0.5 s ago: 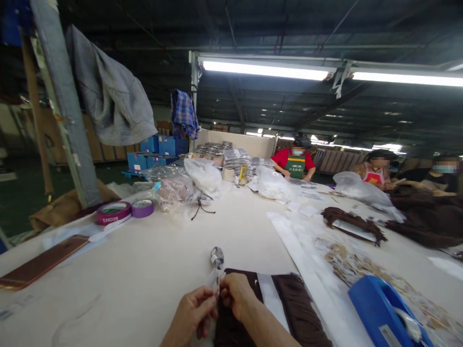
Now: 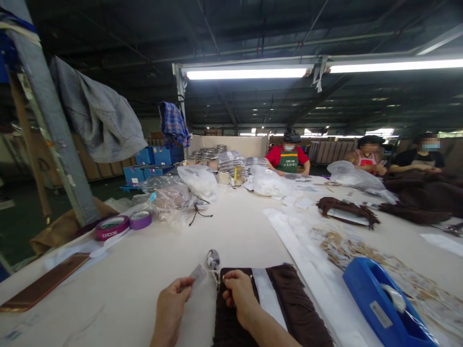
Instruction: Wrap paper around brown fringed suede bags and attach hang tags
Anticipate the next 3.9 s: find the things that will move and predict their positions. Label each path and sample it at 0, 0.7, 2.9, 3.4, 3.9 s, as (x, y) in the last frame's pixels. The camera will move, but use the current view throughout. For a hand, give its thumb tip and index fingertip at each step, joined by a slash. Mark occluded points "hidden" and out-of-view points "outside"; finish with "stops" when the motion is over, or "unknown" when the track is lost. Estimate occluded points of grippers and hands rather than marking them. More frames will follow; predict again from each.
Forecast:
hang tag with string: (198, 278) (192, 288) stops
brown fringed suede bag with paper band: (264, 305) (262, 306) hidden hidden (266, 342)
left hand: (191, 288)/(193, 283) (209, 254)/(205, 267) unknown

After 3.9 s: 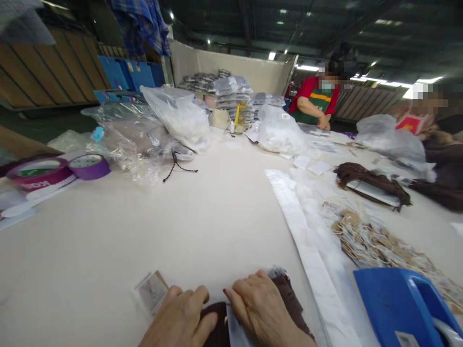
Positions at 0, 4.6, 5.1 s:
brown fringed suede bag with paper band: (242, 323) outside outside
right hand: (231, 289)/(236, 303) outside (399, 197)/(391, 182)

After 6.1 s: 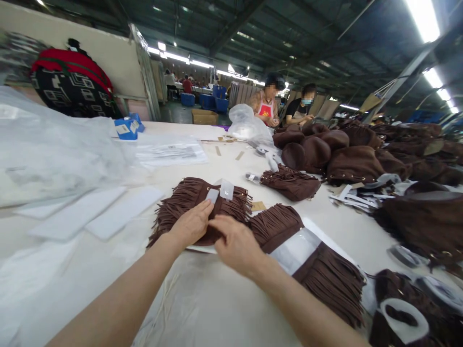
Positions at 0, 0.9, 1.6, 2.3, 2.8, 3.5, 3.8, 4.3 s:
white tissue paper strip: (220, 193) (216, 187) (214, 172) (208, 202) (206, 208) stops
left hand: (204, 217)/(213, 208) (209, 218)/(213, 206) (210, 222)/(214, 207) (206, 225)/(211, 218) (205, 230)/(208, 226) (172, 312)/(198, 287) (186, 282)/(199, 283) (192, 240)/(194, 251)
right hand: (222, 235)/(211, 218) (222, 179)/(219, 181) (216, 151)/(217, 156) (207, 212)/(206, 205) (206, 223)/(199, 221) (202, 227)/(200, 230) stops

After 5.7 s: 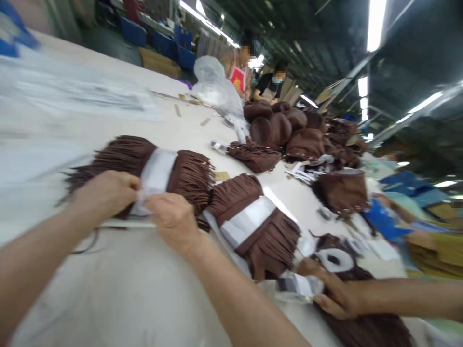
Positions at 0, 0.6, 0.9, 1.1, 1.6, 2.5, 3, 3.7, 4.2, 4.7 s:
brown fringed suede bag with paper band: (250, 226) (250, 226) (250, 226) (250, 226) (250, 226) (250, 226) (250, 226) (266, 230) (308, 201) (168, 170)
brown fringed suede bag: (150, 178) (162, 180) (161, 181) (161, 181) (157, 183) (161, 184) (165, 183) (157, 184) stops
white tissue paper strip: (156, 176) (166, 179) (165, 181) (165, 182) (159, 184) (164, 185) (161, 183) (161, 183) (161, 183) hidden
left hand: (146, 185)/(139, 198) (148, 199)/(160, 199) (149, 197)/(160, 199) (151, 195)/(159, 198) unknown
right hand: (152, 209)/(142, 211) (166, 216)/(156, 220) (160, 219)/(152, 226) (158, 223)/(150, 228) (161, 234)/(147, 226) (170, 238)/(155, 236) (190, 239)/(176, 243) (277, 214)/(277, 214) (319, 173)/(313, 167) (192, 167)/(190, 160)

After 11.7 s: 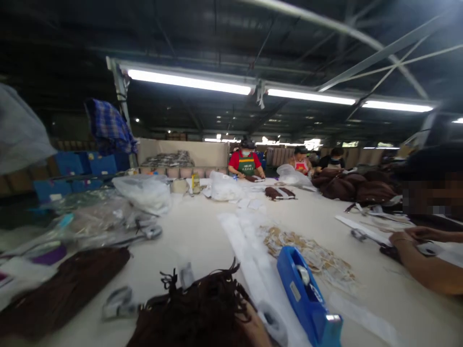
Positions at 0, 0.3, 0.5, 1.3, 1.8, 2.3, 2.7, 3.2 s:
brown fringed suede bag with coiled strap: (197, 313) outside outside outside outside outside outside outside
right hand: (236, 311)/(228, 302) (246, 324)/(242, 312) (244, 332)/(248, 300) outside (183, 332)/outside outside (234, 324)/(237, 311) (266, 322)/(259, 306)

